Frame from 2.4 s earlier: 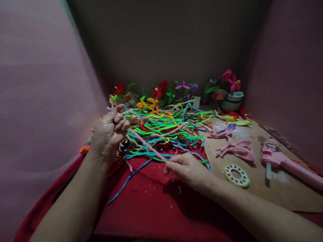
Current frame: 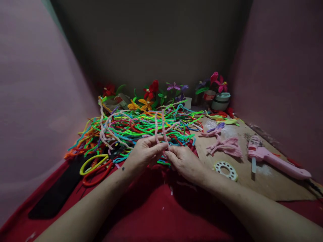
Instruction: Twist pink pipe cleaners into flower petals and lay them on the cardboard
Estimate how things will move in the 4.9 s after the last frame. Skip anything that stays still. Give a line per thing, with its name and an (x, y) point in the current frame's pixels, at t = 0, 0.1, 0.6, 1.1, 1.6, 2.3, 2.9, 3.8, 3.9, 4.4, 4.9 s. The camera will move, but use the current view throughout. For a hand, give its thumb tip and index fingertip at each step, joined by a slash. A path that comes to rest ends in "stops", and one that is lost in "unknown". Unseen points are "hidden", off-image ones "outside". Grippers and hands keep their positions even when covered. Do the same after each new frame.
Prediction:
pink pipe cleaner: (161, 134) (160, 133) (153, 133) (155, 136) (153, 137) (157, 138) (162, 139) (160, 136) (160, 136) (159, 144) (159, 146)
left hand: (168, 144)/(170, 143) (168, 144)/(169, 145) (164, 140)/(164, 141) (163, 141)/(163, 144) (161, 138)/(161, 145) (165, 143)/(163, 145) (168, 146)/(167, 149) (165, 147)/(169, 145) (164, 147)/(169, 146) (162, 158)/(163, 161) (163, 148)/(165, 143)
right hand: (166, 151)/(169, 163) (165, 153)/(171, 163) (167, 147)/(165, 148) (165, 151)/(165, 152) (163, 151)/(165, 163) (165, 149)/(165, 153) (167, 147)/(166, 150) (167, 147)/(166, 150) (167, 147)/(166, 151) (167, 158)/(165, 165) (169, 145)/(168, 153)

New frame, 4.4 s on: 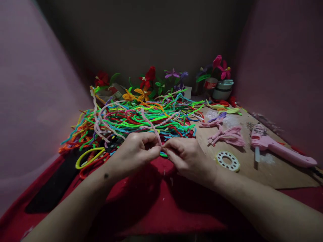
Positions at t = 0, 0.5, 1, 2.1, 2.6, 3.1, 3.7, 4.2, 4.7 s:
pink pipe cleaner: (157, 135) (156, 137) (165, 135) (163, 142) (165, 155) (166, 150) (171, 134) (171, 137) (176, 143)
left hand: (160, 150)/(162, 152) (161, 139)/(163, 134) (167, 141)/(164, 146) (163, 140)/(161, 146) (164, 140)/(163, 147) (164, 140)/(162, 146) (170, 140)/(166, 146) (173, 142)/(170, 154) (177, 148)/(174, 157)
right hand: (166, 149)/(164, 157) (167, 135)/(167, 143) (167, 144)/(165, 151) (166, 143)/(168, 155) (165, 149)/(168, 158) (162, 154)/(163, 163) (171, 130)/(170, 133) (170, 132)/(168, 133) (174, 129)/(175, 131)

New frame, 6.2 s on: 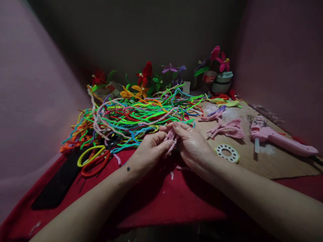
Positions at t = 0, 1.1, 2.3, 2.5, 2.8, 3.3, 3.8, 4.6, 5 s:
pink pipe cleaner: (172, 138) (170, 131) (171, 132) (171, 132) (170, 131) (170, 132) (168, 135) (169, 134) (170, 132)
left hand: (177, 141)/(173, 149) (166, 133)/(163, 134) (169, 137)/(170, 141) (170, 138)/(169, 138) (171, 138)/(166, 139) (172, 140)/(169, 138) (168, 143)/(169, 145) (168, 140)/(166, 141) (167, 133)/(166, 139)
right hand: (172, 122)/(172, 127) (169, 126)/(168, 129) (167, 130)/(167, 134) (167, 130)/(167, 133) (167, 128)/(168, 133) (169, 127)/(168, 130) (168, 131)/(166, 134) (167, 129)/(169, 135) (169, 125)/(169, 132)

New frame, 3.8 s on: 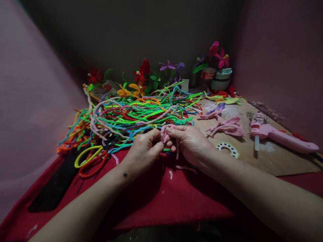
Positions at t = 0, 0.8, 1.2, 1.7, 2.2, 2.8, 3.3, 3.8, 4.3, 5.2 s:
pink pipe cleaner: (166, 134) (168, 133) (168, 131) (159, 123) (160, 124) (167, 129) (167, 133) (166, 135) (168, 135) (166, 130)
left hand: (166, 143)/(167, 144) (166, 139)/(165, 141) (165, 132)/(164, 138) (161, 129)/(157, 134) (164, 134)/(161, 139) (168, 138)/(166, 142) (166, 136)/(164, 140) (162, 141)/(160, 144) (168, 140)/(167, 143) (169, 137)/(165, 145)
right hand: (166, 130)/(165, 133) (165, 127)/(167, 134) (167, 123)/(167, 131) (163, 131)/(167, 134) (170, 128)/(169, 132) (166, 124)/(165, 127) (165, 128)/(168, 134) (164, 128)/(167, 134) (166, 128)/(168, 135) (167, 124)/(169, 133)

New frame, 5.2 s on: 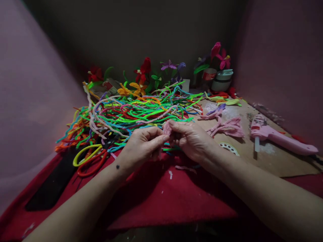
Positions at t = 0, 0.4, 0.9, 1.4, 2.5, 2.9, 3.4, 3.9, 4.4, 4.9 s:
pink pipe cleaner: (167, 130) (166, 128) (165, 127) (162, 142) (162, 132) (162, 132) (163, 135) stops
left hand: (170, 136)/(165, 144) (168, 135)/(164, 142) (169, 135)/(161, 140) (162, 132)/(161, 138) (164, 129)/(162, 136) (165, 133)/(164, 135) (164, 135)/(159, 136) (163, 139)/(162, 137) (165, 133)/(162, 137) (165, 130)/(163, 133)
right hand: (169, 123)/(170, 133) (166, 132)/(166, 132) (164, 128)/(164, 136) (158, 142)/(162, 153) (161, 135)/(164, 144) (162, 137)/(167, 141) (161, 138)/(168, 142) (161, 142)/(167, 140) (162, 144)/(166, 142) (160, 140)/(164, 143)

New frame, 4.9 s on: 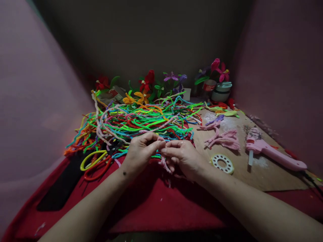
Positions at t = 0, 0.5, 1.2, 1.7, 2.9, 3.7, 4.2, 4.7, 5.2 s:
pink pipe cleaner: (163, 148) (164, 145) (164, 147) (163, 146) (168, 143) (167, 143) (168, 139) (167, 138) (162, 142)
left hand: (166, 143)/(164, 145) (166, 145)/(165, 142) (166, 145)/(164, 145) (164, 145)/(162, 147) (166, 148)/(165, 154) (170, 146)/(166, 152) (168, 144)/(162, 150) (166, 142)/(161, 150) (164, 142)/(164, 145)
right hand: (161, 152)/(165, 155) (162, 153)/(166, 149) (162, 151)/(166, 149) (160, 152)/(165, 153) (165, 145)/(166, 147) (170, 136)/(169, 143) (170, 133)/(170, 138) (166, 140)/(166, 144) (160, 148)/(166, 158)

